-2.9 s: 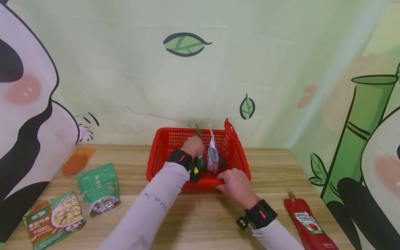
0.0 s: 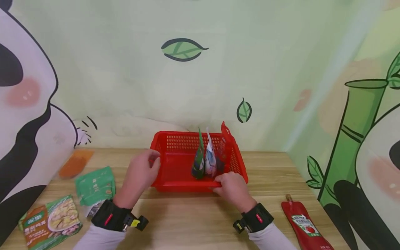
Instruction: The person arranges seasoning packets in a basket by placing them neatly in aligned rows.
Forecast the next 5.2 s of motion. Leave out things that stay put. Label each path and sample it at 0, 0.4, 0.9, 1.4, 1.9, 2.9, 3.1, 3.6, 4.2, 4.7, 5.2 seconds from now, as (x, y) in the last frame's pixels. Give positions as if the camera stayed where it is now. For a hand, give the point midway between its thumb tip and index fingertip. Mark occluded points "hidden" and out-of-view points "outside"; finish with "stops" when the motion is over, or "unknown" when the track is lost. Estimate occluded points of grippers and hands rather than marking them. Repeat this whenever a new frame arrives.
light green salt pouch: (96, 189) (96, 189) (96, 189) (96, 189) (95, 191) (107, 187) (108, 188) (112, 189) (116, 182) (127, 172) (162, 174)
left hand: (162, 155) (133, 169) (96, 194) (98, 196) (101, 195) (106, 186) (112, 189) (116, 191) (122, 186) (135, 176) (165, 178)
right hand: (209, 182) (208, 182) (208, 182) (208, 182) (208, 182) (208, 182) (208, 182) (208, 182) (208, 182) (202, 181) (191, 177)

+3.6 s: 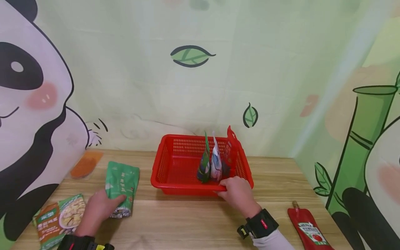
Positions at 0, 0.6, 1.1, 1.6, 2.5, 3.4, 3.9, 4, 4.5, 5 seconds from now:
light green salt pouch: (122, 188) (126, 181) (137, 171) (171, 174) (195, 182) (200, 176) (207, 167) (208, 167) (206, 167) (192, 165)
left hand: (124, 191) (130, 186) (143, 177) (171, 180) (191, 188) (190, 182) (195, 177) (196, 177) (200, 180) (195, 172)
right hand: (213, 186) (213, 186) (208, 184) (197, 180) (193, 174) (197, 169) (201, 163) (201, 163) (200, 164) (198, 164)

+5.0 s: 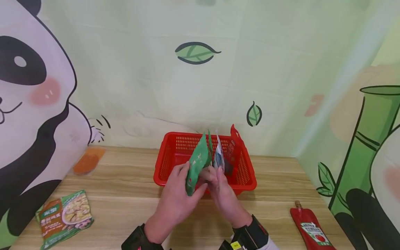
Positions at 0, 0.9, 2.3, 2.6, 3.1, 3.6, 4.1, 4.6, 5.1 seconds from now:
light green salt pouch: (198, 164) (183, 164) (189, 143) (191, 144) (192, 149) (194, 152) stops
left hand: (198, 171) (187, 166) (187, 146) (189, 146) (191, 147) (193, 150) (196, 148) (196, 150) (198, 157)
right hand: (202, 162) (205, 173) (216, 185) stops

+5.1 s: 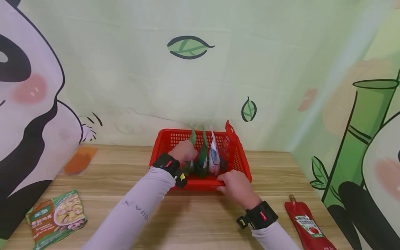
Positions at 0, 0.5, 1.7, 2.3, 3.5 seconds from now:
left hand: (193, 154) (193, 157) (187, 181) (183, 184) (181, 179)

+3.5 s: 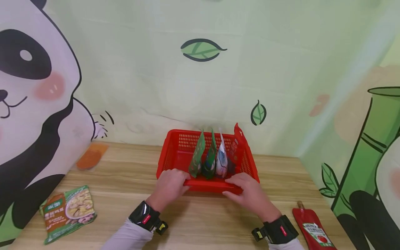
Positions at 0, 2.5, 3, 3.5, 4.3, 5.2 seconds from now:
red Heinz ketchup pouch: (315, 232) hidden hidden (302, 219) (257, 190) (226, 184)

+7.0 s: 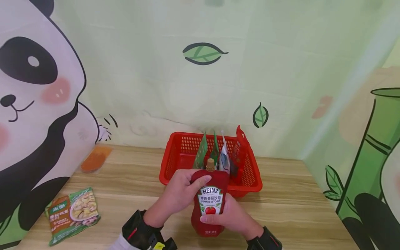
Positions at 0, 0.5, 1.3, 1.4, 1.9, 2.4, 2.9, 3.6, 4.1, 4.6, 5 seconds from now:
red Heinz ketchup pouch: (210, 200) (206, 202) (211, 178) (211, 177) (212, 172) (203, 164) (193, 178) (188, 180) (187, 181) (187, 174) (185, 154)
left hand: (209, 174) (206, 173) (206, 163) (207, 164) (214, 166) (204, 165) (193, 166) (189, 163) (188, 161) (187, 155) (186, 138)
right hand: (200, 195) (196, 196) (198, 175) (198, 175) unknown

